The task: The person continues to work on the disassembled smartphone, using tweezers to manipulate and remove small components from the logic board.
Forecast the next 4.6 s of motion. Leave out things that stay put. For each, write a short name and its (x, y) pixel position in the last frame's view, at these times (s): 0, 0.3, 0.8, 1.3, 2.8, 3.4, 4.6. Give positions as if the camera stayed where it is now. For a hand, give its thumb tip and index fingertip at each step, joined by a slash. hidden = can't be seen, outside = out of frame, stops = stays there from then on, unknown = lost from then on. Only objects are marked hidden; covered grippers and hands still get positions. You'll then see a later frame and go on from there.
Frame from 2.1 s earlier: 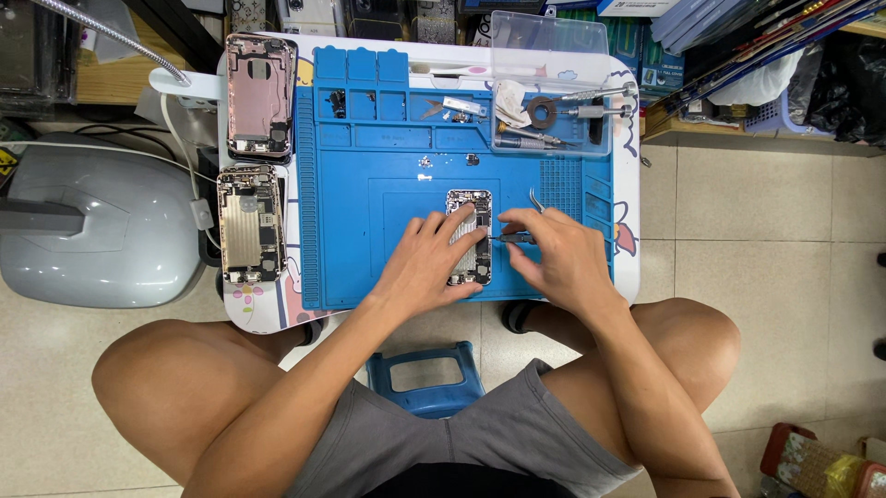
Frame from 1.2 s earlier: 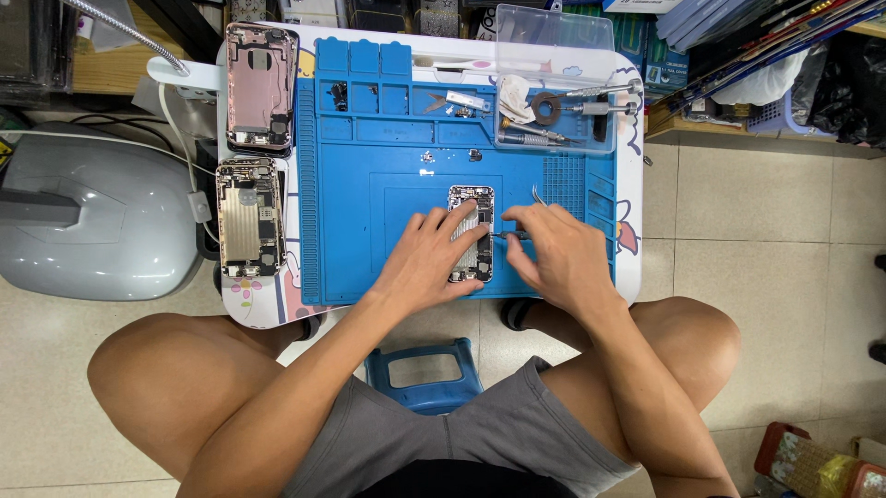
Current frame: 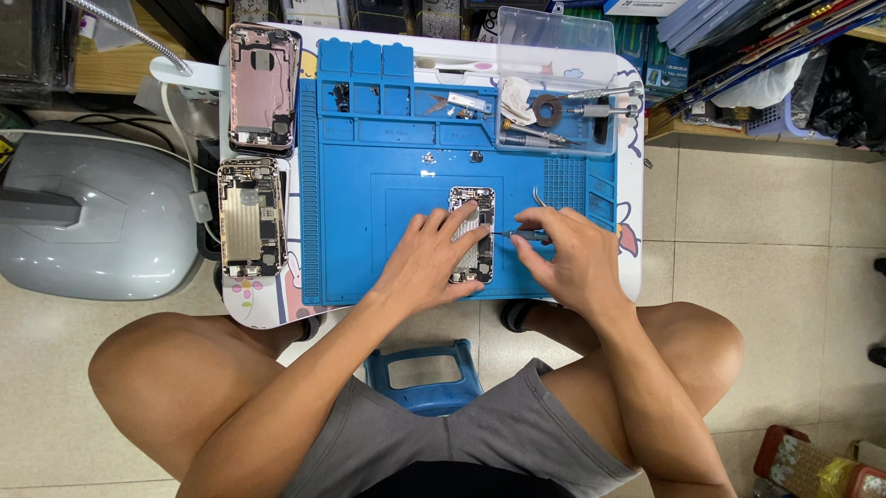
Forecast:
blue precision screwdriver: (530, 235) (548, 229) (541, 228) (534, 229) hidden hidden (531, 226)
right hand: (515, 235)/(519, 221) (532, 226)/(540, 222) (525, 223)/(525, 220) (520, 227)/(522, 224) (521, 224)/(508, 217) (524, 227)/(509, 220) (516, 221)/(509, 212)

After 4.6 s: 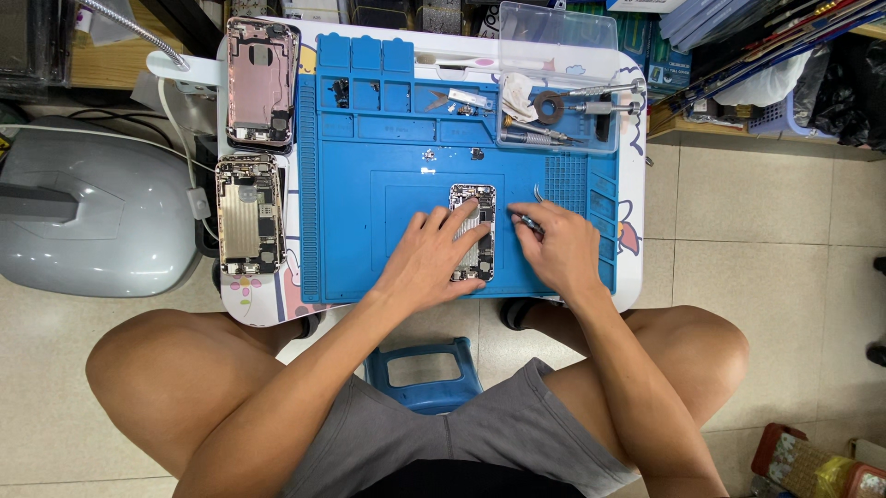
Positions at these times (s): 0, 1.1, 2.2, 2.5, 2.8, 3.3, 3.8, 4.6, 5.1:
blue precision screwdriver: (532, 224) (591, 122) (607, 131) stops
curved metal tweezers: (539, 196) (539, 196) (555, 216) (564, 225) (551, 221) (560, 225) (541, 233) stops
right hand: (517, 219)/(510, 210) (590, 128)/(585, 119) (552, 217)/(558, 213) (560, 210)/(554, 199) (542, 206)/(555, 198) (531, 214)/(529, 210) (519, 221)/(514, 217) stops

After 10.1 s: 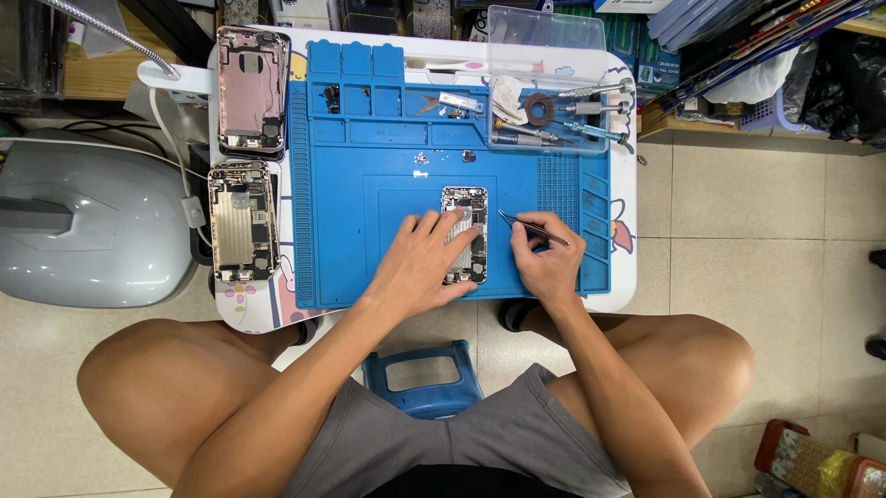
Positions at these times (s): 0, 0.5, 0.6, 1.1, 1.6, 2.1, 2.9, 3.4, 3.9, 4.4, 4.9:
blue precision screwdriver: (592, 130) (592, 130) (592, 130) (592, 130) (592, 130) (600, 132) (588, 177) (510, 243) stops
curved metal tweezers: (537, 230) (537, 229) (543, 228) (545, 210) (535, 202) stops
right hand: (518, 220)/(518, 218) (517, 221)/(518, 216) (521, 219)/(523, 215) (538, 197)/(534, 183) (535, 215)/(527, 194) (620, 141)/(618, 129) (591, 174)/(600, 170) (501, 242)/(509, 239) stops

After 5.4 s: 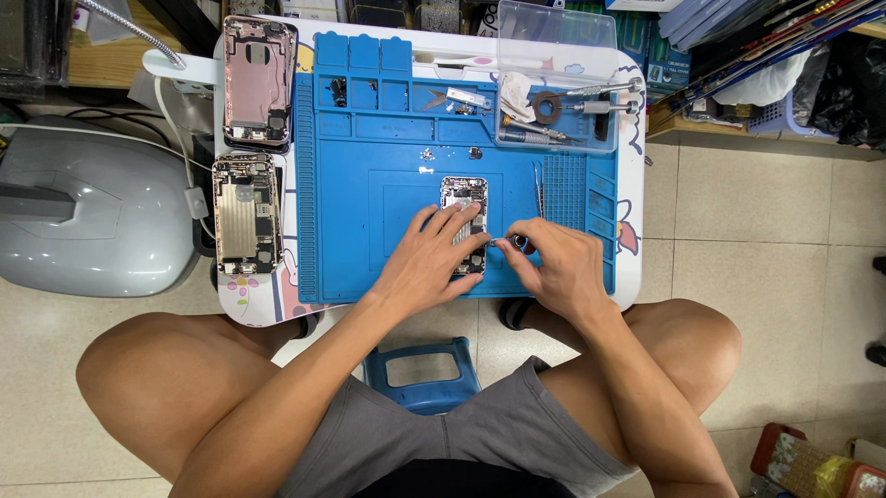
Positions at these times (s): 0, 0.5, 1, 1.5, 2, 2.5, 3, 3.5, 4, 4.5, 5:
blue precision screwdriver: (516, 242) (515, 243) (515, 243) (510, 242) (493, 244) (492, 243) (497, 243) (500, 243) (499, 242) (503, 243) (507, 242)
left hand: (481, 276)/(486, 239) (482, 277)/(488, 238) (481, 277)/(487, 238) (481, 278)/(487, 239) (479, 277)/(486, 215) (480, 280)/(481, 220) stops
right hand: (502, 240)/(508, 237) (502, 240)/(507, 237) (502, 243)/(507, 237) (505, 238)/(503, 235) (498, 232)/(489, 220) (493, 236)/(489, 224) (496, 235)/(494, 226) (496, 238)/(492, 227) (500, 236)/(495, 227) (496, 244)/(492, 231) (498, 243)/(496, 223)

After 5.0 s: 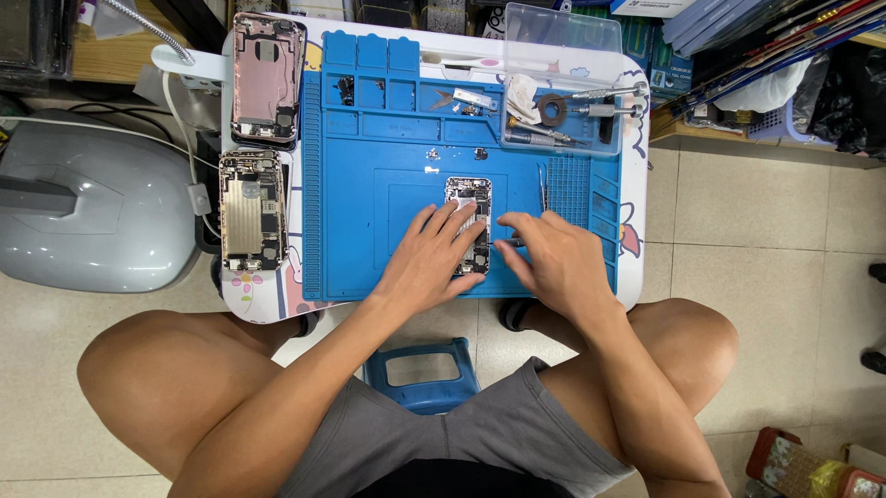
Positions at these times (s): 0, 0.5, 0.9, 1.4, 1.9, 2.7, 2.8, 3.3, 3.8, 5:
right hand: (504, 243)/(502, 223) (503, 245)/(502, 238) (501, 253)/(505, 240) (506, 243)/(504, 234) (507, 246)/(506, 237) (506, 244)/(508, 239) (506, 244)/(509, 239) (504, 232)/(531, 249) (500, 247)/(527, 257) (500, 243)/(495, 234)

